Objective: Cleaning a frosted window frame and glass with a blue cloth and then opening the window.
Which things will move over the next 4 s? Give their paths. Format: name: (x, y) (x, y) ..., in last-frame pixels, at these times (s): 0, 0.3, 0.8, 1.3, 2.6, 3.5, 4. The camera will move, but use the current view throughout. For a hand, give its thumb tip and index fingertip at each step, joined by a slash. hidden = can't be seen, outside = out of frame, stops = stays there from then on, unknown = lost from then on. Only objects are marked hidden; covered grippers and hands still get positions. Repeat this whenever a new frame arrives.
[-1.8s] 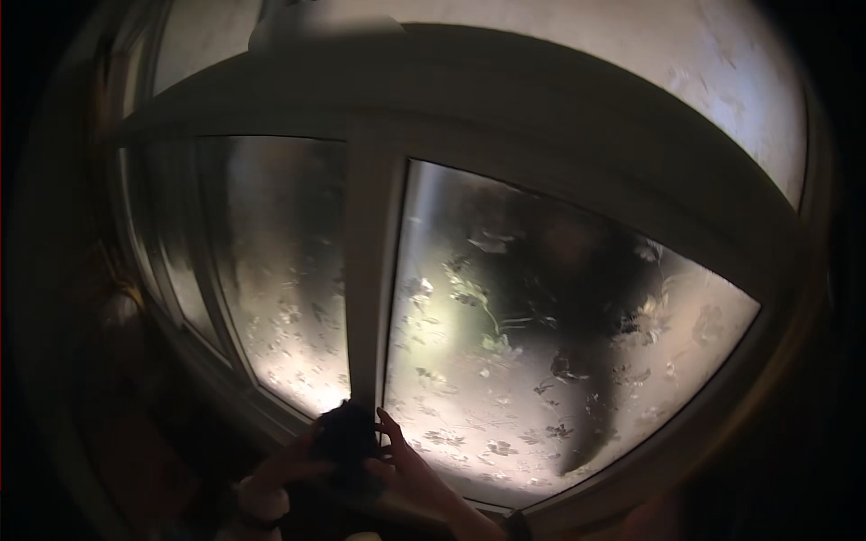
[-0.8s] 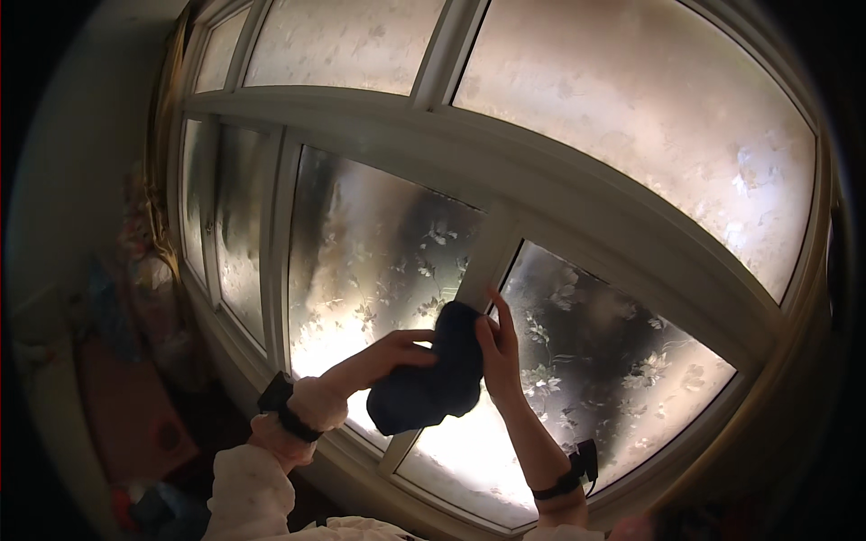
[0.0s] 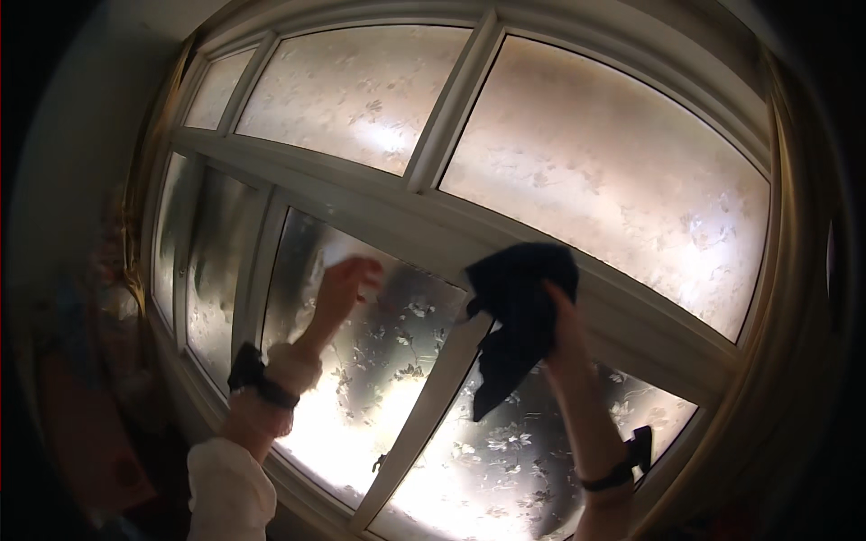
dark blue cloth: (520, 311) (602, 208) (717, 214) (564, 89) (469, 129) (460, 81) (518, 88)
left hand: (375, 264)/(382, 264) (412, 154)/(398, 138) (415, 178)/(410, 182) (412, 185)/(402, 190) (408, 188)/(408, 187) (413, 195)/(406, 194) (416, 191)/(403, 196)
right hand: (543, 285)/(536, 275) (637, 179)/(631, 171) (723, 196)/(736, 186) (578, 58)/(590, 42) (477, 104)/(484, 85) (472, 48)/(487, 26) (520, 66)/(525, 48)

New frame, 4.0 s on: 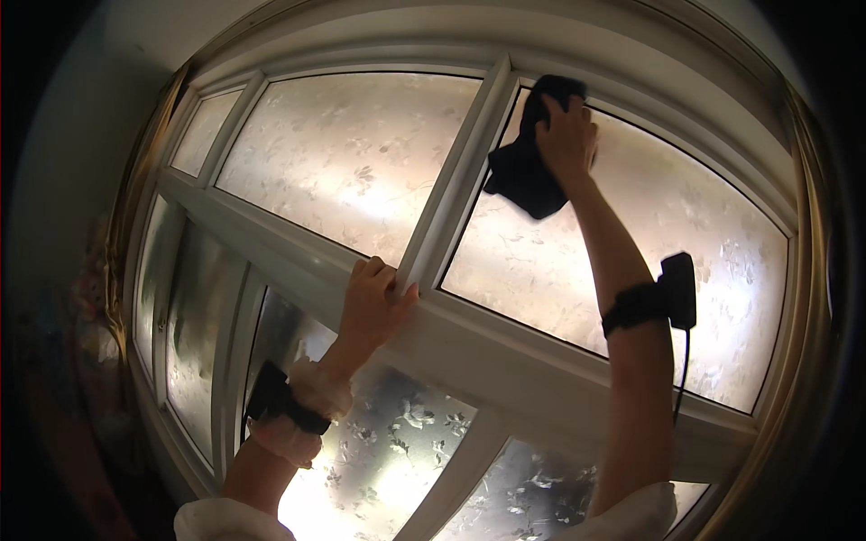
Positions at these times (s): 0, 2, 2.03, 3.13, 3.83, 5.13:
dark blue cloth: (533, 153) (542, 176) (531, 173) (567, 151) (577, 184) (735, 220)
left hand: (410, 286)/(395, 292) (402, 280)/(379, 289) (406, 277)/(382, 286) (404, 280)/(384, 290) (403, 281)/(383, 290) (390, 281)/(369, 289)
right hand: (536, 125)/(543, 102) (540, 153)/(550, 125) (525, 153)/(534, 124) (547, 118)/(554, 89) (567, 164)/(558, 132) (734, 189)/(736, 165)

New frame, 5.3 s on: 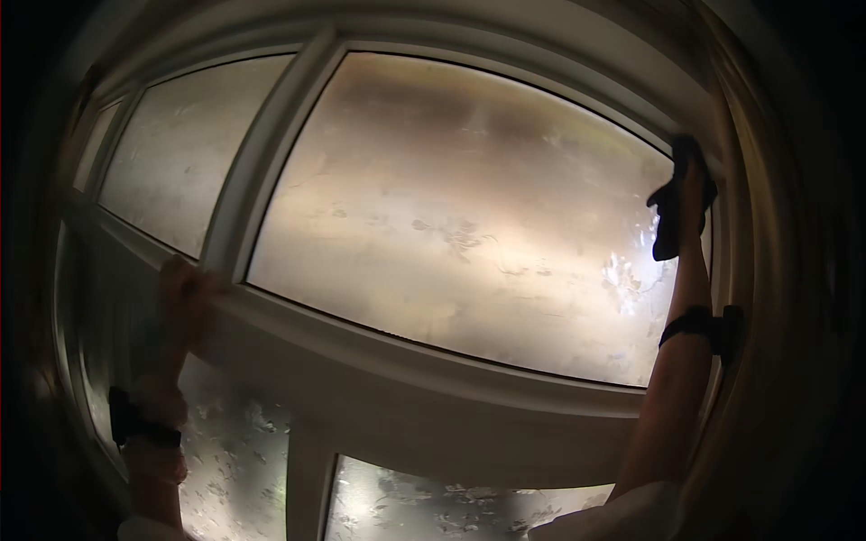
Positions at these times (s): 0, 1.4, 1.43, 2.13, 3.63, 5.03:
dark blue cloth: (679, 197) (681, 216) (683, 220) (569, 253) (314, 266) (310, 262)
left hand: (207, 279)/(189, 287) (163, 284)/(159, 263) (166, 285)/(163, 263) (206, 266)/(188, 279) (212, 275)/(192, 286) (218, 275)/(201, 288)
right hand: (683, 168)/(689, 150) (679, 179)/(693, 162) (682, 186)/(697, 170) (548, 215)/(574, 205) (300, 269)/(273, 246) (295, 259)/(265, 247)

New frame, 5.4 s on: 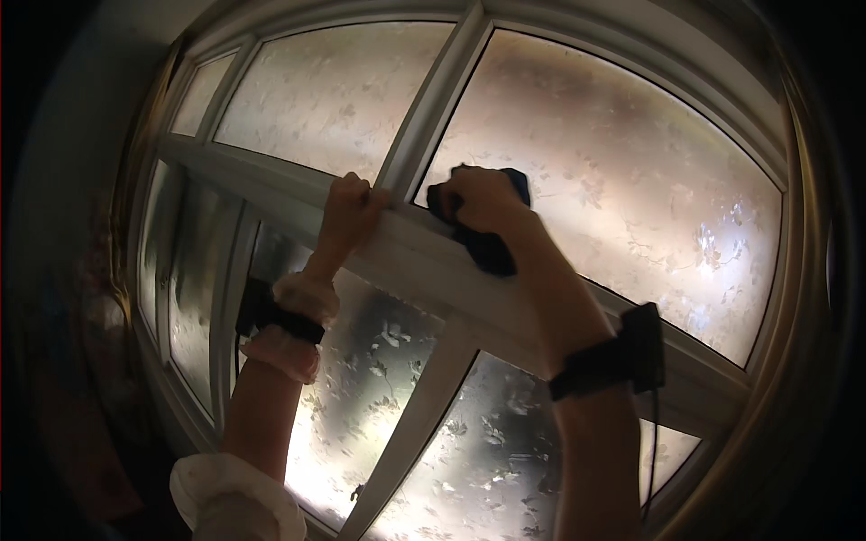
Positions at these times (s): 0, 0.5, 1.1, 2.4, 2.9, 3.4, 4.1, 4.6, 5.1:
dark blue cloth: (483, 216) (706, 332) (747, 379) (739, 336) (499, 215) (742, 302) (534, 202) (706, 219) (590, 214)
left hand: (385, 193)/(364, 202) (373, 191)/(352, 199) (377, 188)/(356, 199) (369, 184)/(348, 194) (362, 182)/(344, 190) (372, 187)/(351, 196) (368, 187)/(346, 196) (378, 190)/(358, 201) (368, 192)/(347, 201)
right hand: (463, 211)/(453, 210) (699, 331)/(693, 332) (750, 360)/(748, 361) (736, 328)/(755, 311) (514, 206)/(520, 182) (740, 294)/(755, 279) (545, 216)/(524, 188) (697, 194)/(721, 188) (603, 223)/(584, 188)

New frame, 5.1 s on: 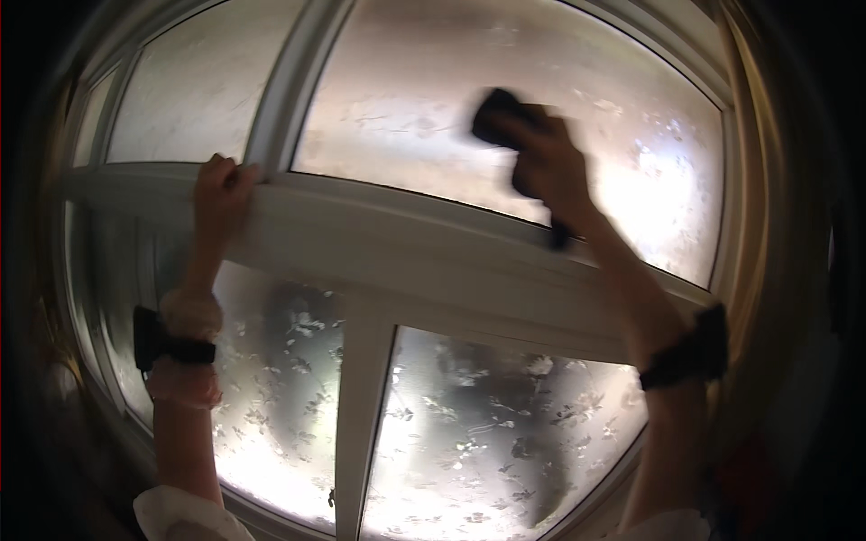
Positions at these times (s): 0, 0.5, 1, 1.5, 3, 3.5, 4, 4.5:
dark blue cloth: (517, 146) (591, 82) (424, 167) (641, 104) (626, 259) (345, 200) (508, 233) (704, 295)
left hand: (254, 168)/(234, 184) (267, 164)/(248, 183) (264, 166)/(247, 182) (270, 163)/(254, 180) (262, 155)/(253, 178) (250, 160)/(251, 177) (241, 167)/(238, 183) (234, 179)/(228, 165)
right hand: (534, 155)/(505, 117) (581, 72)/(597, 50) (434, 167)/(406, 164) (627, 80)/(654, 72) (627, 247)/(597, 241) (320, 172)/(320, 147) (480, 204)/(473, 191) (707, 292)/(698, 280)

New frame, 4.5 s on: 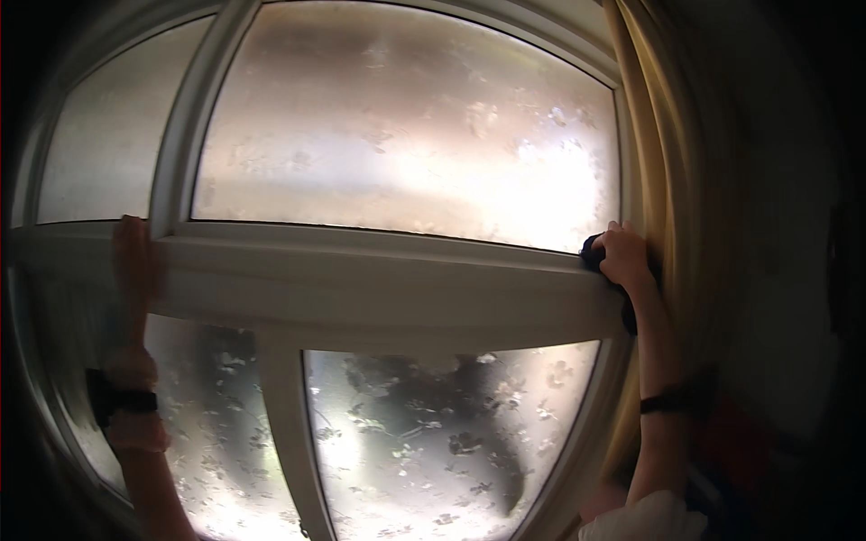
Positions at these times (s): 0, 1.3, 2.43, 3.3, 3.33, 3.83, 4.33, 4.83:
dark blue cloth: (606, 264) (213, 272) (635, 279) (224, 250) (227, 249) (225, 259) (577, 280) (644, 301)
left hand: (143, 235)/(137, 222) (147, 230)/(147, 234) (138, 233)/(138, 223) (152, 233)/(151, 236) (153, 233)/(152, 236) (151, 234)/(155, 231) (132, 243)/(131, 237) (133, 240)/(135, 225)
right hand: (608, 261)/(597, 251) (185, 234)/(193, 216) (618, 256)/(619, 241) (197, 210)/(205, 190) (195, 212)/(202, 191) (203, 227)/(196, 206) (555, 258)/(544, 242) (639, 277)/(633, 257)

